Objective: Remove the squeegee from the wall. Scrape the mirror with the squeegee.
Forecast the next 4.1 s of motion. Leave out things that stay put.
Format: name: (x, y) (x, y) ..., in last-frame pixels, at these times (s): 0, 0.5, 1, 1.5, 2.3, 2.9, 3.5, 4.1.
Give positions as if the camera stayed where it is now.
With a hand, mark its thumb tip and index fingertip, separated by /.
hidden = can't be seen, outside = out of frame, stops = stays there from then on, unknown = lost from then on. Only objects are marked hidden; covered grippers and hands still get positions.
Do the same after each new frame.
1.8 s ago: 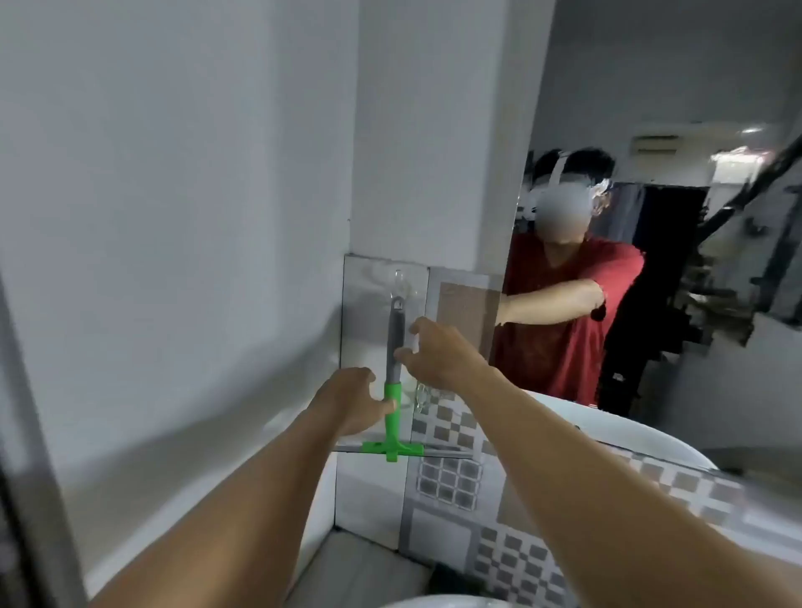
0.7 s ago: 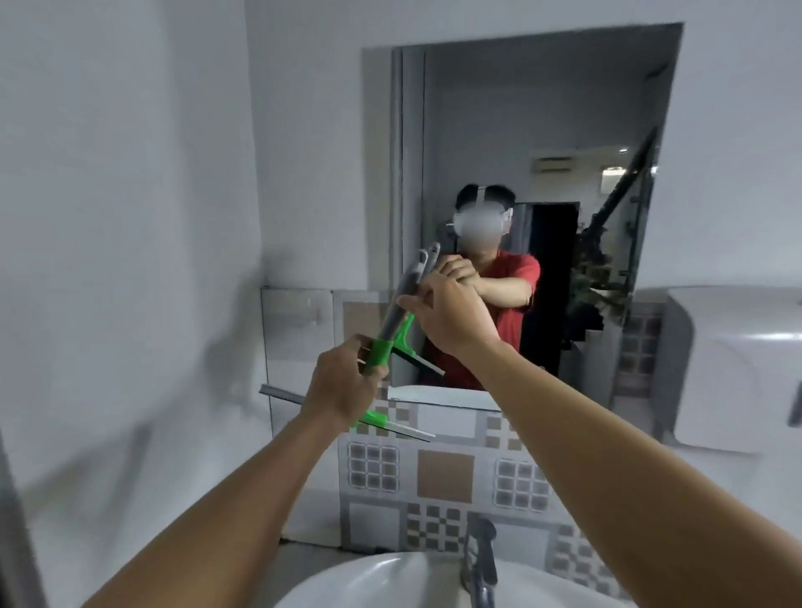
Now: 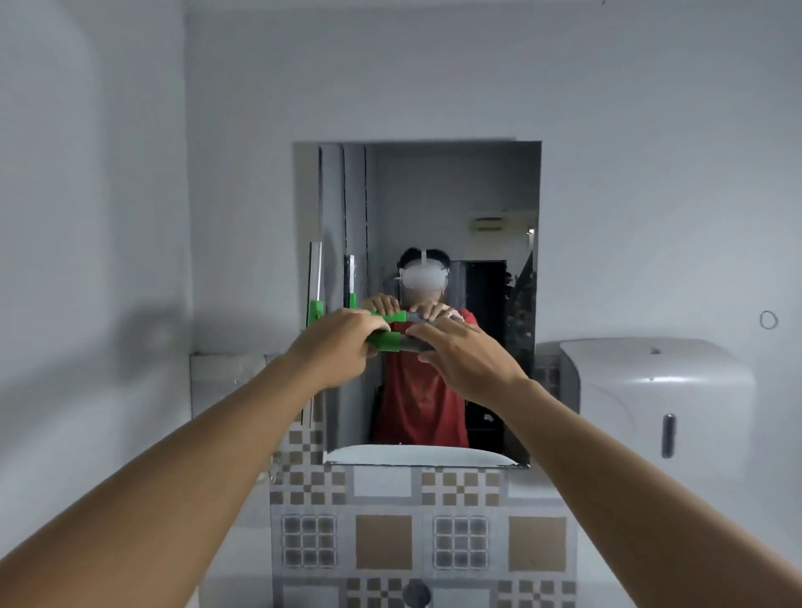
green and gray squeegee: (380, 340) (370, 247) (369, 228) (411, 222) (487, 259) (467, 292) (386, 302) (478, 299)
left hand: (368, 347)/(387, 338) (374, 375)/(377, 346) (364, 365)/(375, 320) (363, 368)/(374, 322) (359, 376)/(370, 330) (356, 392)/(365, 348) (353, 405)/(357, 358) (352, 305)/(353, 277)
right hand: (417, 354)/(408, 330) (421, 261)/(387, 230) (414, 225)/(381, 205) (463, 233)/(436, 206) (500, 314)/(505, 270) (457, 330)/(478, 292) (406, 352)/(400, 300) (513, 343)/(496, 291)

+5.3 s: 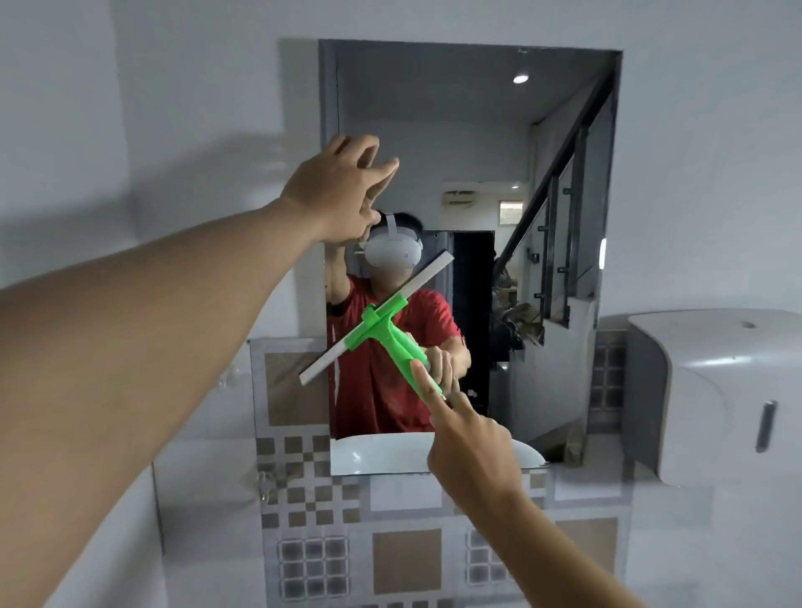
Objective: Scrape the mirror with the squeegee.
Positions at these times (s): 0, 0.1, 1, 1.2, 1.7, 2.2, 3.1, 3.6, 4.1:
green and gray squeegee: (403, 355) (419, 366) (545, 406) (498, 419) (405, 436) (489, 454) (553, 502) (552, 533) (601, 562)
left hand: (375, 214)/(391, 158) (374, 215)/(390, 158) (386, 278)/(395, 219) (385, 276)/(396, 219) (385, 276)/(394, 219) (395, 302)/(399, 252) (438, 374)/(442, 310) (433, 375)/(440, 311) (472, 408)/(475, 355)
right hand: (452, 434)/(418, 361) (481, 426)/(434, 365) (532, 471)/(564, 407) (461, 462)/(519, 418) (407, 515)/(421, 439) (552, 488)/(510, 436) (562, 581)/(581, 506) outside/(579, 528) outside

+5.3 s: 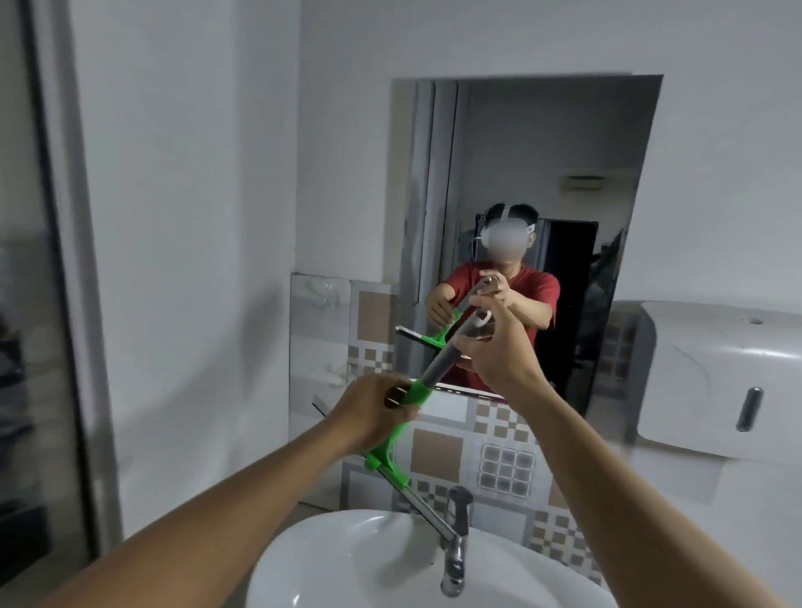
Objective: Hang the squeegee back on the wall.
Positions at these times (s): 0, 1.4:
green and gray squeegee: (411, 401) (321, 372)
left hand: (420, 408)/(419, 393) (327, 342)/(325, 324)
right hand: (458, 342)/(468, 302) (332, 327)/(330, 303)

